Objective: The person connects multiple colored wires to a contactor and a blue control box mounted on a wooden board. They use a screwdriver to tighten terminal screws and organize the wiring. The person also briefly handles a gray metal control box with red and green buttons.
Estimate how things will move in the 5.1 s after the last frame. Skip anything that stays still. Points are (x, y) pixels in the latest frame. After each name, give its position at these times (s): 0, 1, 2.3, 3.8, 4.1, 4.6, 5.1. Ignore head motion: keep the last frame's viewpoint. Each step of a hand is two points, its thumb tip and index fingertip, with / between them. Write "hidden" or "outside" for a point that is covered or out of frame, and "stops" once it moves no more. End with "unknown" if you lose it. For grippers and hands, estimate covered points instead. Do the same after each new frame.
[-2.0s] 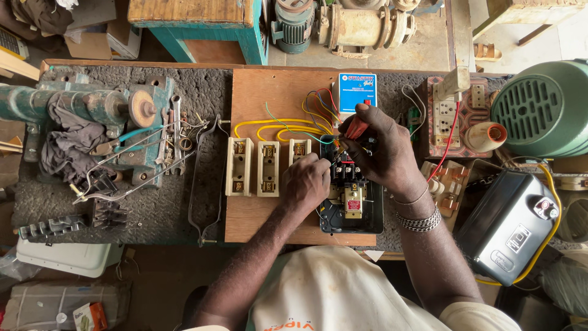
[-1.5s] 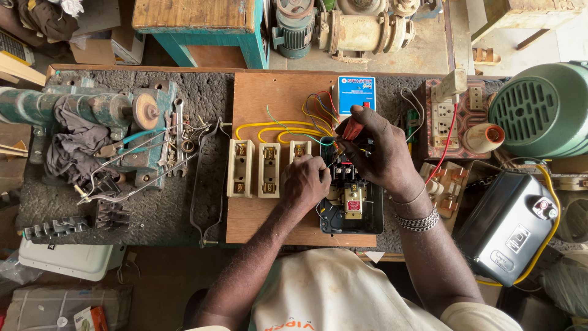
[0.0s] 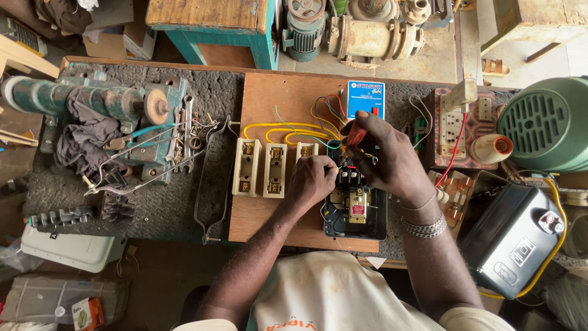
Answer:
red-handled screwdriver: (355, 136) (354, 154) (356, 157) (361, 154) (372, 150) (374, 144) (380, 151)
right hand: (352, 150)/(362, 113) (360, 162)/(354, 149) (355, 167)/(354, 150) (362, 164)/(355, 150) (359, 150)/(371, 130) (372, 151)/(370, 133) (360, 144)/(394, 134)

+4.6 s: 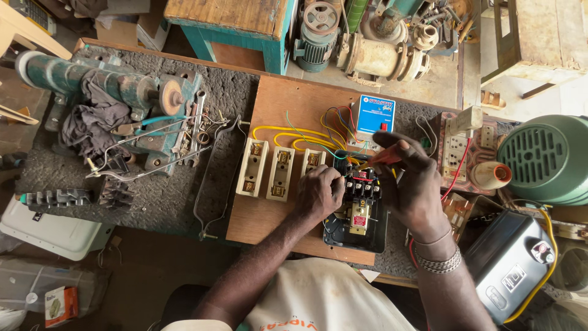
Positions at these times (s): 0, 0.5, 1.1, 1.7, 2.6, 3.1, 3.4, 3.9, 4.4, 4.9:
red-handled screwdriver: (385, 157) (390, 164) (386, 165) (378, 163) (367, 165) (364, 174) (478, 159) (419, 178) (387, 189) (387, 189)
left hand: (343, 178)/(336, 182) (343, 179)/(336, 182) (344, 179)/(338, 183) (344, 180)/(338, 182) (343, 179)/(337, 182) (343, 177)/(336, 179) (340, 182)/(334, 183) (301, 178)/(300, 175) (308, 201)/(305, 198) (418, 277)/(424, 271)
right hand: (382, 165)/(383, 146) (372, 156)/(408, 149) (370, 160)/(398, 148) (372, 164)/(373, 160) (377, 175)/(361, 157) (361, 175)/(363, 156) (453, 165)/(484, 136) (389, 189)/(396, 171) (411, 254)/(420, 243) (455, 270)/(537, 293)

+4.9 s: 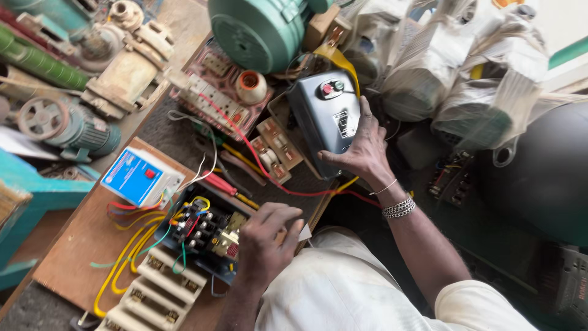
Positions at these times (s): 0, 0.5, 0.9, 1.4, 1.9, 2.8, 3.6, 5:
yellow-handled screwdriver: hidden hidden hidden hidden hidden hidden (258, 186) (222, 251)
gray metal control box cover with red and green buttons: (331, 121) (398, 99) (400, 117) (361, 97) (304, 123) (320, 126) (323, 110) (323, 110)
left hand: (299, 221)/(295, 212) (310, 177)/(309, 165) (353, 187)/(354, 179) (349, 171)/(324, 147) (305, 155)/(277, 144) (327, 153)/(304, 149) (215, 239)/(209, 239) (237, 250)/(233, 252)
right hand: (322, 159)/(366, 99) (434, 126)/(417, 72) (452, 140)/(420, 108) (393, 126)/(368, 95) (348, 115)/(344, 100) (347, 96)/(331, 78) (257, 193)/(262, 160) (226, 251)/(207, 250)

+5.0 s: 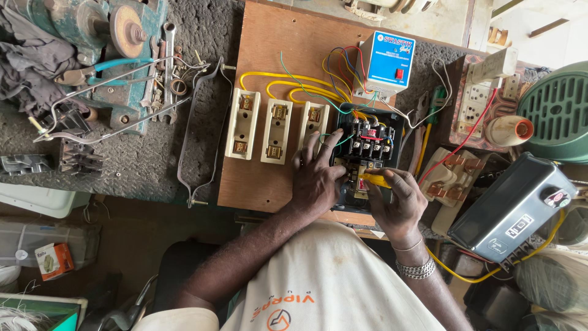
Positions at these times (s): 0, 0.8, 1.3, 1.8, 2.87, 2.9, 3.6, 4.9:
yellow-handled screwdriver: (377, 179) (374, 176) (372, 176) (367, 176) (360, 173) (360, 173) (360, 172) (365, 171)
left hand: (344, 181)/(340, 178) (345, 181)/(340, 177) (346, 183)/(338, 179) (339, 179)/(338, 181) (336, 175)/(331, 180) (335, 176)/(330, 181) (337, 170)/(338, 158) (335, 159)/(340, 148)
right hand: (366, 179)/(386, 170) (366, 178)/(385, 165) (366, 179)/(383, 166) (360, 179)/(375, 166) (366, 173)/(361, 160) (365, 173)/(360, 160) (359, 177)/(356, 158) (365, 174)/(368, 154)

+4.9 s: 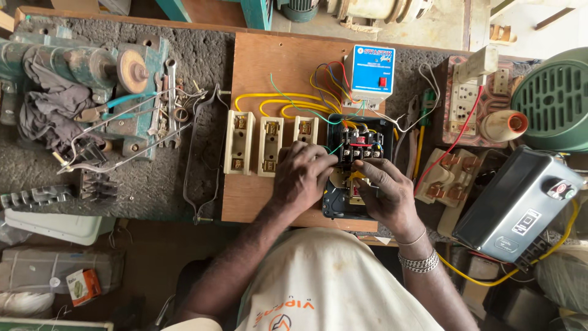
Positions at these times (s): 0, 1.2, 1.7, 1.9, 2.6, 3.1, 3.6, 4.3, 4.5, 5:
yellow-handled screwdriver: (356, 177) (358, 174) (398, 175) (396, 180) (437, 168) (393, 179) (399, 186) (407, 176) (403, 173) (417, 167)
thin green wire: (301, 107) (301, 100) (349, 131) (348, 131) (349, 125) (348, 127) (346, 132) (346, 131) (345, 131) (337, 134)
left hand: (329, 169)/(332, 158) (262, 71)/(262, 60) (352, 156)/(354, 150) (355, 163)/(360, 156) (356, 160)/(356, 155) (362, 167)/(362, 164) (357, 171)/(356, 167) (360, 173)/(361, 167) (361, 174)/(362, 167) (338, 179)/(342, 174)
right hand: (358, 180)/(356, 160) (359, 178)/(358, 158) (379, 168)/(380, 155) (378, 169)/(374, 158) (403, 154)/(405, 147) (378, 166)/(383, 159) (370, 173)/(373, 163) (384, 173)/(374, 167) (379, 173)/(371, 169) (401, 163)/(395, 155)

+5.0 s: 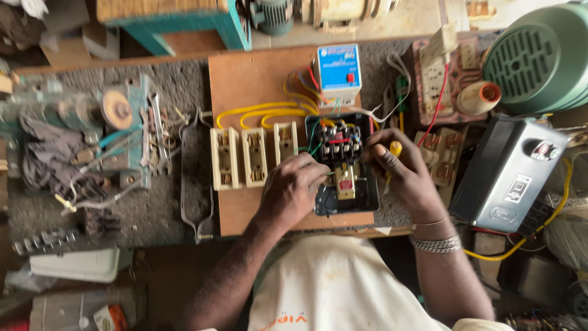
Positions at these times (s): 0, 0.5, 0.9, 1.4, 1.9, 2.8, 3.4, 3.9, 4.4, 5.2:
yellow-handled screwdriver: (394, 152) (374, 162) (376, 162) (379, 164) (376, 165) (354, 171) stops
left hand: (323, 177)/(325, 172) (316, 187)/(320, 183) (318, 184)/(322, 182) (317, 182)/(319, 182) (318, 183)/(320, 183) (324, 188)/(323, 184) (325, 190)/(325, 182) (326, 189)/(326, 182) (323, 191)/(323, 184) (329, 190)/(324, 184)
right hand: (378, 151)/(372, 144) (365, 173)/(359, 152) (366, 172)/(362, 150) (369, 172)/(369, 149) (370, 176)/(371, 149) (338, 178)/(353, 163) (337, 179)/(353, 164) (340, 177)/(355, 162) stops

